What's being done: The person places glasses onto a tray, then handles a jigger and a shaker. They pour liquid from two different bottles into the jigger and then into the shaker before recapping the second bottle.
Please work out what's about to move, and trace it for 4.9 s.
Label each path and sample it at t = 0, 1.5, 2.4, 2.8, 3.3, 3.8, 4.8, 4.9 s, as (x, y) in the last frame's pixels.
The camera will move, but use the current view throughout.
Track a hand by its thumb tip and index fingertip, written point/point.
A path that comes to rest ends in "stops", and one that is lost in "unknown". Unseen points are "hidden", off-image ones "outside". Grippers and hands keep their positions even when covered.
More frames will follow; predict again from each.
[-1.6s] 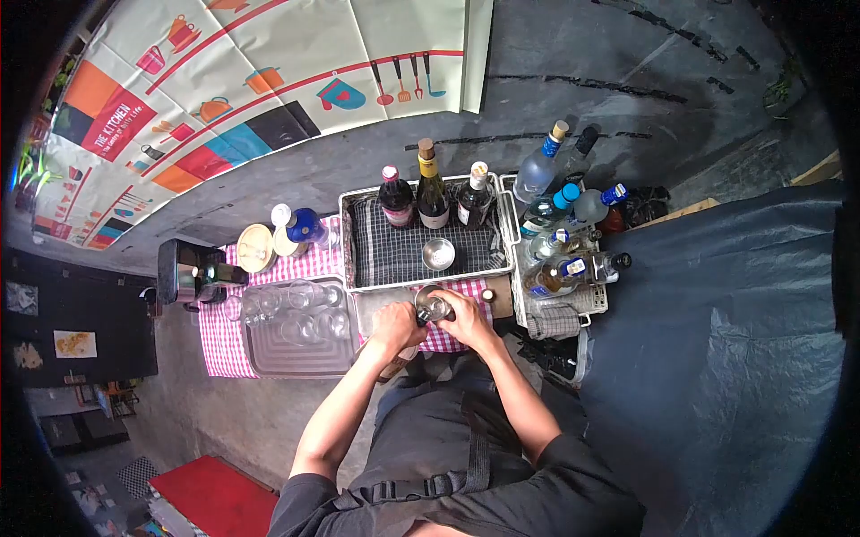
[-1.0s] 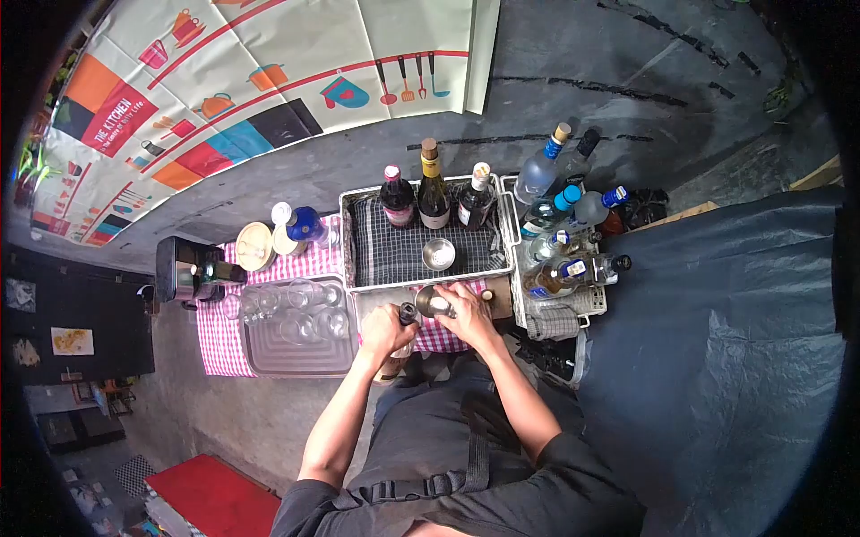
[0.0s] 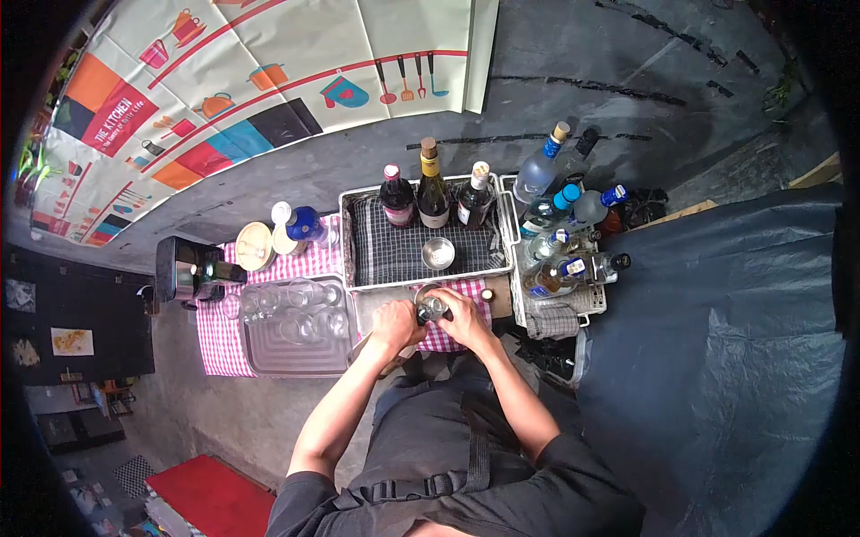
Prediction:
left hand: (424, 328)/(405, 318) (415, 321)/(398, 320) (415, 324)/(401, 322) (420, 325)/(401, 317) (417, 329)/(404, 319) (418, 324)/(402, 319) (398, 324)/(388, 327) (398, 323)/(388, 327)
right hand: (443, 318)/(429, 293) (437, 316)/(439, 287) (432, 316)/(431, 288) (434, 316)/(428, 291) (438, 317)/(427, 293) (433, 316)/(430, 291) (439, 317)/(437, 284) (440, 313)/(442, 281)

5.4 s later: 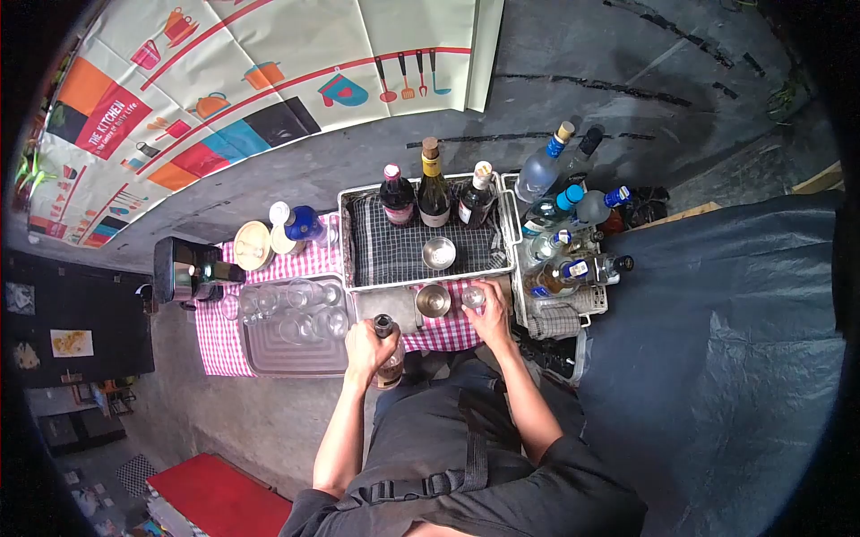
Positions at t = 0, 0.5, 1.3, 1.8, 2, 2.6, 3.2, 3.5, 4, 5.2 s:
amber liquor bottle: (388, 358) (389, 361) (386, 381) (389, 397) (386, 405) (385, 423) (402, 415) (354, 314) (355, 222) (363, 214)
brown-topped cork stopper: hidden hidden (450, 327) (363, 378) (364, 387) (362, 406) (380, 403) (312, 295) (329, 193) (345, 190)
left hand: (394, 327)/(382, 335) (391, 327)/(384, 334) (385, 349)/(383, 351) (390, 368)/(385, 369) (387, 379)/(383, 381) (384, 406)/(378, 404) (403, 397)/(404, 394) (345, 290)/(350, 289) (353, 193)/(353, 198) (366, 194)/(365, 192)
right hand: (465, 306)/(475, 285) (464, 309)/(471, 284) (449, 322)/(454, 311) (362, 371)/(360, 357) (367, 371)/(364, 360) (362, 398)/(359, 376) (383, 405)/(384, 375) (408, 358)/(410, 340) (408, 330)/(409, 323) (414, 323)/(415, 319)

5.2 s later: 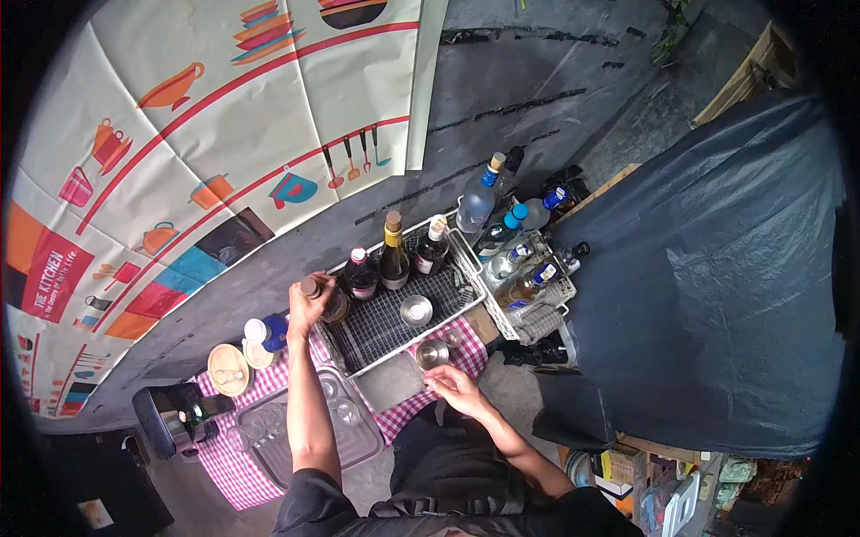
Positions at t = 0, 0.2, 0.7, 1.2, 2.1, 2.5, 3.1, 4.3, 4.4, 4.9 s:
small clear bottle with blue label: (503, 264) (503, 264) (503, 264) (503, 264) (506, 264) (508, 260) (477, 345) (398, 450) (401, 447) (406, 444)
blue screw cap: (521, 251) (521, 251) (521, 251) (521, 251) (513, 251) (520, 243) (483, 333) (404, 453) (412, 448) (421, 450)
left hand: (331, 283)/(328, 281) (331, 285)/(326, 279) (330, 330)/(316, 326) (508, 290)/(498, 287) (516, 263)/(507, 252) (525, 256)/(511, 246) (515, 352)/(491, 331) (420, 466)/(390, 446) (420, 464)/(390, 444) (425, 463)/(400, 442)
right hand: (428, 381)/(425, 377) (430, 380)/(427, 376) (456, 380)/(458, 387) (515, 344)/(528, 356) (563, 308)/(566, 318) (554, 312)/(558, 320) (469, 365)/(471, 320) (411, 465)/(401, 446) (414, 461)/(404, 439) (423, 466)/(414, 442)

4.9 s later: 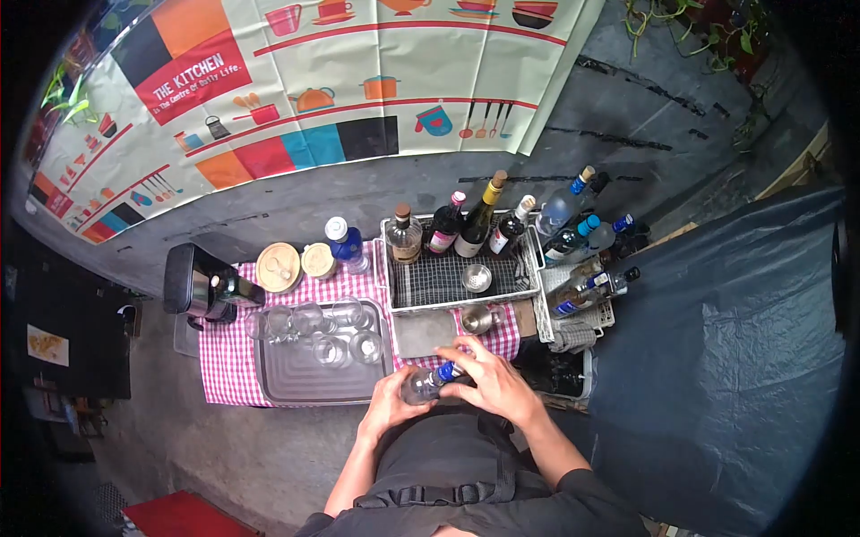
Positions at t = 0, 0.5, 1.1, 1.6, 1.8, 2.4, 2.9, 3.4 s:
clear glass jigger: (499, 315) (499, 315) (499, 315) (499, 315) (499, 315) (522, 300) (470, 333) (468, 338)
small clear bottle with blue label: (422, 385) (420, 379) (425, 366) (438, 359) (442, 357) (440, 351) (426, 359) (417, 359)
blue screw cap: (450, 371) (523, 327) (514, 322) hidden hidden hidden (519, 313) (519, 313)
left hand: (435, 404)/(422, 374) (436, 397)/(422, 368) (443, 385)/(425, 358) (459, 372)/(432, 350) (463, 370)/(434, 350) (458, 365)/(435, 344) (434, 377)/(417, 349) (417, 381)/(404, 348)
right hand: (445, 387)/(447, 359) (522, 334)/(524, 313) (509, 327)/(515, 313) (502, 330)/(511, 301) (496, 328)/(502, 300) (509, 313)/(520, 286) (463, 348)/(464, 320) (460, 351)/(462, 323)

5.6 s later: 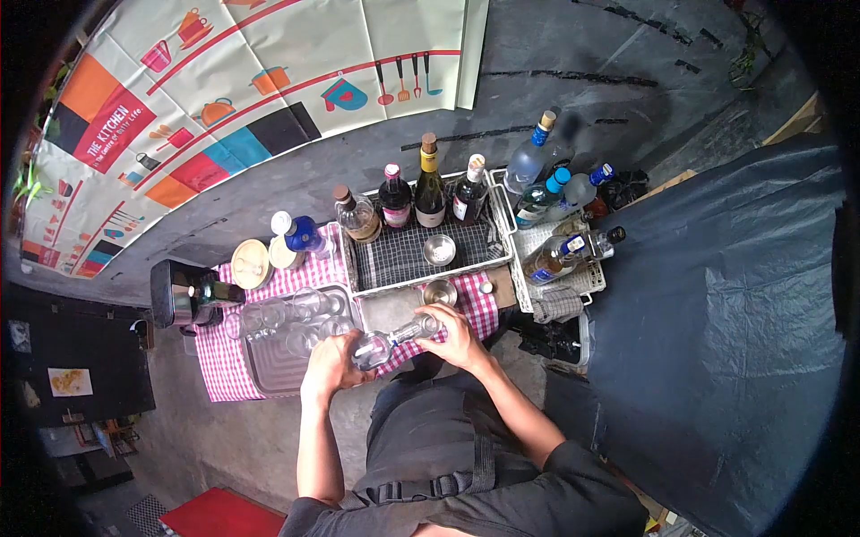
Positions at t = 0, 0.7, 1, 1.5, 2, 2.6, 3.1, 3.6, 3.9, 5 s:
clear glass jigger: hidden (428, 323) (447, 308) (443, 300) (442, 304) stops
small clear bottle with blue label: (371, 350) (375, 349) (385, 348) (383, 348) (385, 346) (386, 344) (384, 338) (379, 331) stops
left hand: (367, 371)/(357, 341) (377, 373)/(365, 339) (397, 370)/(386, 340) (396, 368)/(382, 341) (399, 367)/(388, 337) (396, 366)/(393, 342) (402, 366)/(392, 334) (384, 355)/(379, 327) (383, 355)/(374, 319) (380, 352)/(372, 325)

